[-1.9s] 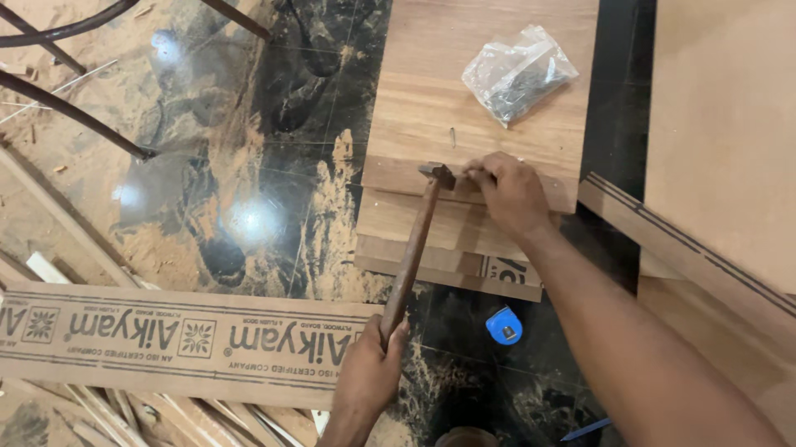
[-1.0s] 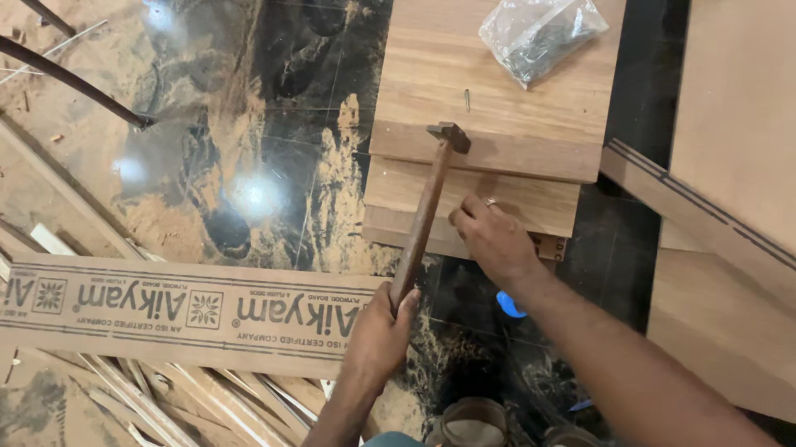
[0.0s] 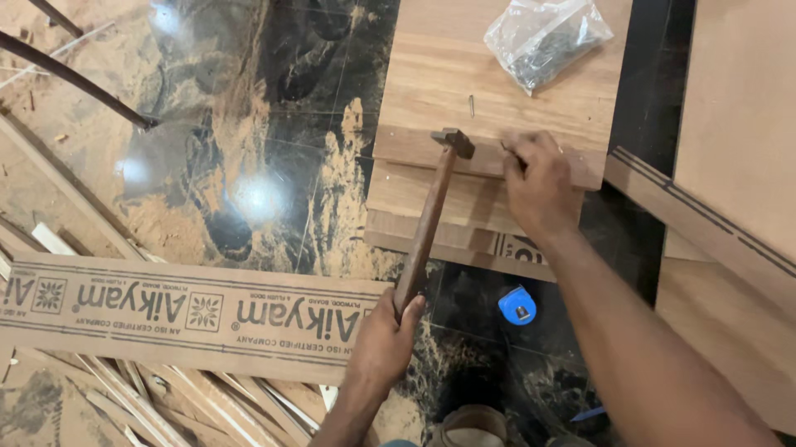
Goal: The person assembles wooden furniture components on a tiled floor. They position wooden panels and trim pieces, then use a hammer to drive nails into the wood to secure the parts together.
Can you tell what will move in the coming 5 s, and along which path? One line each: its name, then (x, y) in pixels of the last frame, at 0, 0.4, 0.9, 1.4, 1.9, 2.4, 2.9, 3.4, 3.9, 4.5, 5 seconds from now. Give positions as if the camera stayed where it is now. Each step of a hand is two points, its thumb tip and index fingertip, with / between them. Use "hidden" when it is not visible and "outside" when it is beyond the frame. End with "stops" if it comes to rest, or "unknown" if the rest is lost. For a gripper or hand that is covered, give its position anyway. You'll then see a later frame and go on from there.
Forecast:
wooden-handled hammer: (430, 217) (429, 215) (447, 197) (447, 211) (435, 209) (450, 203) (264, 210) (441, 214) (403, 180) (300, 221) (303, 244)
plywood strip with black stripes: (715, 232) (715, 232) (715, 232) (715, 232) (715, 232) (715, 232) (715, 232) (715, 232) (715, 232) (715, 232) (669, 234)
small steel nail: (505, 147) (488, 137) (489, 143) (486, 144) (480, 145) (474, 145) (468, 146) hidden hidden hidden hidden
left hand: (420, 299)/(407, 307) (412, 318)/(401, 308) (417, 309)/(402, 297) (415, 311)/(398, 305) (407, 299)/(395, 289) (410, 295)/(394, 289) (390, 293)/(382, 285) (408, 295)/(397, 299) (385, 280)/(373, 289) (313, 290)/(297, 289) (368, 260)/(352, 237)
right hand: (503, 159)/(504, 149) (492, 145)/(489, 133) (486, 149)/(490, 141) (484, 151)/(487, 142) (493, 184)/(525, 118) (502, 171)/(527, 110) (504, 175)/(532, 109) (500, 173)/(538, 103) (501, 173)/(538, 104) (621, 183)/(698, 117) (654, 275)/(702, 244)

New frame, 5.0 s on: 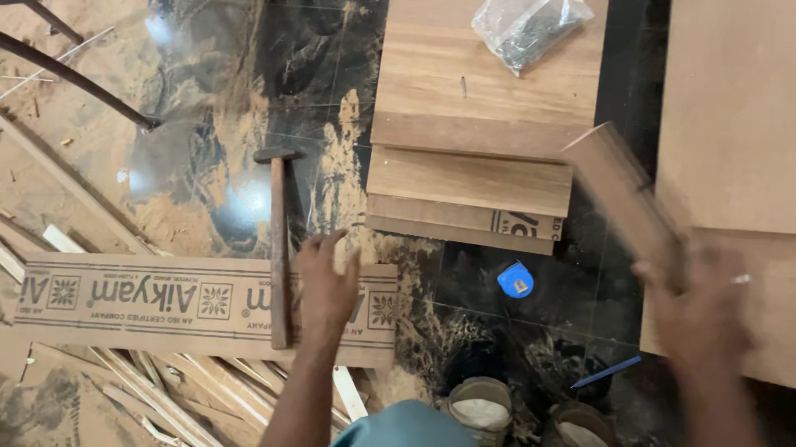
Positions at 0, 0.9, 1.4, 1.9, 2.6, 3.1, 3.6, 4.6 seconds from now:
plywood strip with black stripes: (641, 223) (474, 228) (469, 229) (461, 228) (570, 265) (603, 273) (611, 318) (572, 343)
left hand: (357, 254)/(342, 232) (396, 235)/(372, 198) (393, 234)/(372, 194) (388, 235)/(368, 195) (465, 302)/(460, 285) (521, 353)/(538, 339) (517, 342)/(514, 333) (528, 282)/(536, 297)
right hand: (630, 264)/(675, 234) (541, 260)/(573, 232) (535, 262)/(569, 228) (531, 257)/(563, 220) (626, 247)/(644, 199) (539, 295)/(567, 257) (621, 365)/(638, 303) (587, 390)/(598, 315)

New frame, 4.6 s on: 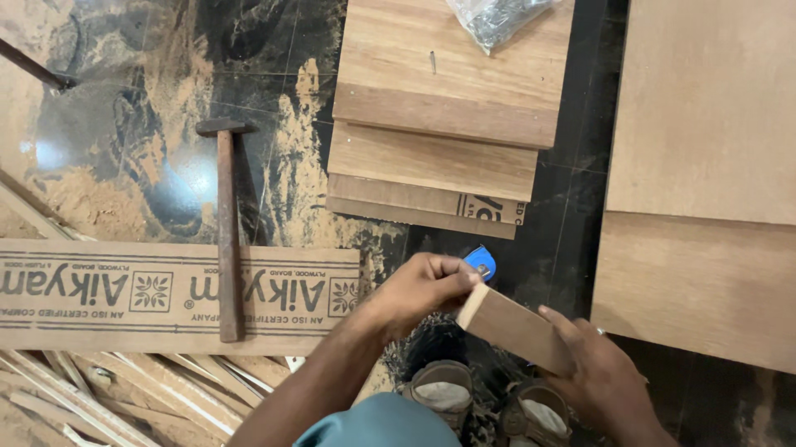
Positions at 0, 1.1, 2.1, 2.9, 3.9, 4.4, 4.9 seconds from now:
wooden-handled hammer: (228, 225) (228, 225) (228, 225) (228, 225) (228, 225) (228, 225) (187, 274)
plywood strip with black stripes: (516, 330) (419, 222) (425, 225) (426, 222) (420, 222) (414, 233) (414, 233)
small steel nail: (433, 62) (433, 62) (433, 62) (433, 62) (433, 62) (433, 62) (355, 150)
left hand: (472, 271)/(480, 285) (352, 216)/(314, 201) (334, 211)/(322, 202) (338, 209)/(329, 205) (337, 235)/(343, 189) (324, 257)/(283, 204) (237, 277)/(216, 269)
right hand: (532, 373)/(540, 298) (503, 249)/(525, 219) (498, 247)/(517, 213) (491, 253)/(522, 206) (492, 252)/(513, 200) (459, 191)/(477, 161) (422, 114)/(424, 113)

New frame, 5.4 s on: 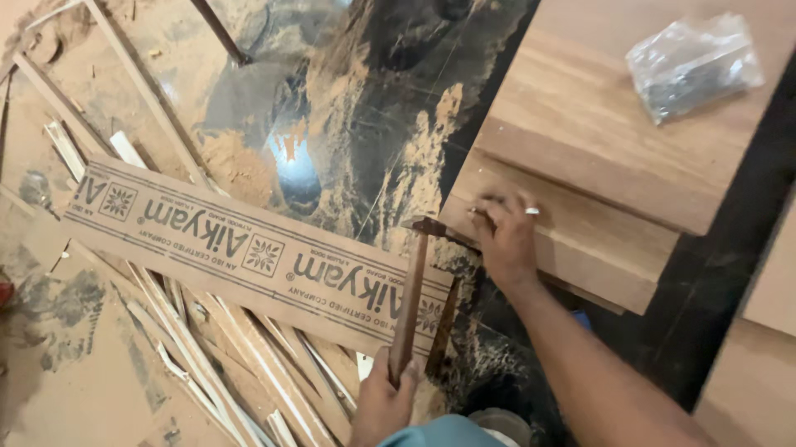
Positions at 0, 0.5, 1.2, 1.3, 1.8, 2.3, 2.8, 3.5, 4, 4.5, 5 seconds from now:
wooden-handled hammer: (410, 298) (408, 277) (365, 261) stops
plywood strip with black stripes: (547, 255) (547, 255) (561, 268) (558, 264) (570, 285) (677, 294) (589, 335) (565, 261) stops
left hand: (411, 361)/(403, 354) (402, 339)/(385, 322) (467, 267)/(449, 223) (471, 278)/(448, 237) (480, 254)/(457, 199) (509, 272)/(499, 221) (468, 231)/(444, 190) (481, 236)/(471, 195) (476, 236)/(454, 190) (476, 240)/(454, 193) (459, 207)/(452, 192)
right hand: (474, 212)/(475, 209) (473, 216)/(479, 209) (583, 303)/(590, 262) (586, 319)/(591, 285) (589, 290)/(584, 282) (707, 341)/(684, 332) (619, 347)/(610, 341) (617, 318)/(684, 296) (631, 314)/(670, 289) (629, 317)/(664, 289) (619, 314)/(667, 287)

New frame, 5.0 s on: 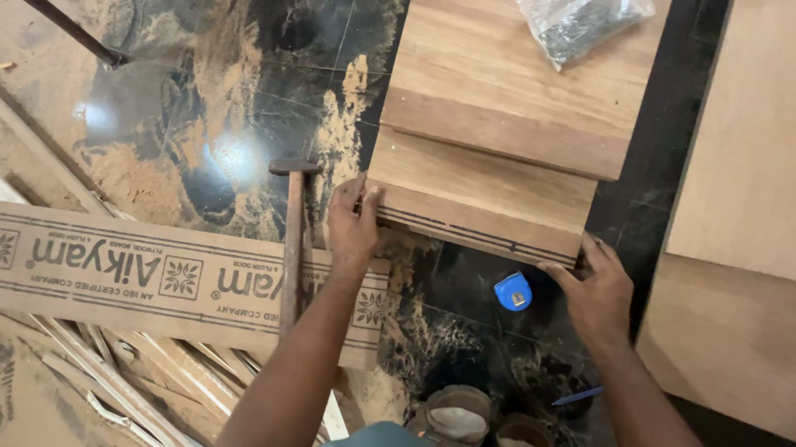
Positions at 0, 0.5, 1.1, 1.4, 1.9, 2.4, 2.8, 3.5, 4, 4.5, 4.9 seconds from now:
wooden-handled hammer: (292, 257) (292, 257) (292, 257) (292, 257) (285, 252) (345, 281) (342, 265) (316, 263) (335, 279) (284, 237) (325, 162)
plywood strip with black stripes: (475, 223) (465, 227) (447, 219) (442, 220) (441, 226) stops
left hand: (374, 189)/(365, 174) (371, 191)/(361, 176) (354, 200)/(349, 191) (354, 198)/(351, 195) (294, 268)/(268, 250) (337, 335)/(329, 322) (334, 333)/(318, 312) (316, 332)/(309, 324) (315, 344)/(302, 326) (298, 305)/(285, 298) (342, 192)/(342, 185)
right hand: (543, 263)/(582, 227) (413, 212)/(415, 191) (366, 196)/(366, 188) (365, 197)/(368, 190) (365, 196)/(368, 188) (368, 183)/(364, 174) (369, 191)/(369, 183) (369, 222)/(379, 170) (377, 230)/(391, 162) (378, 228)/(391, 160) (380, 230)/(388, 166)

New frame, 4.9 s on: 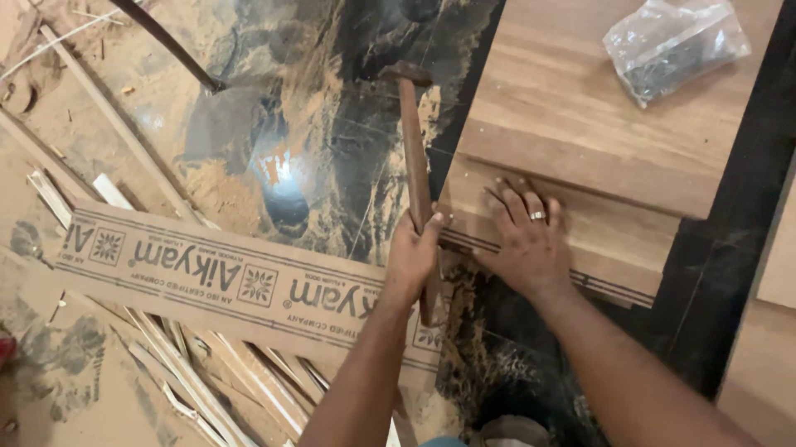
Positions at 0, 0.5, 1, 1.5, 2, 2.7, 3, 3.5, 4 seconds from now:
wooden-handled hammer: (418, 186) (390, 284) (358, 324) (421, 292) (407, 268) (428, 294) (417, 289) (401, 281) (360, 299)
left hand: (439, 216)/(436, 209) (397, 351)/(383, 338) (396, 369)/(378, 342) (412, 344)/(396, 344) (400, 340)/(392, 335) (418, 348)/(406, 344) (404, 370)/(393, 345) (393, 333)/(376, 327) (385, 354)/(386, 372)
right hand: (475, 255)/(487, 191) (471, 262)/(489, 192) (473, 259)/(493, 192) (479, 256)/(498, 188) (477, 255)/(498, 190) (478, 255)/(503, 185) (478, 250)/(503, 178) (470, 251)/(493, 176) (443, 226)/(440, 197)

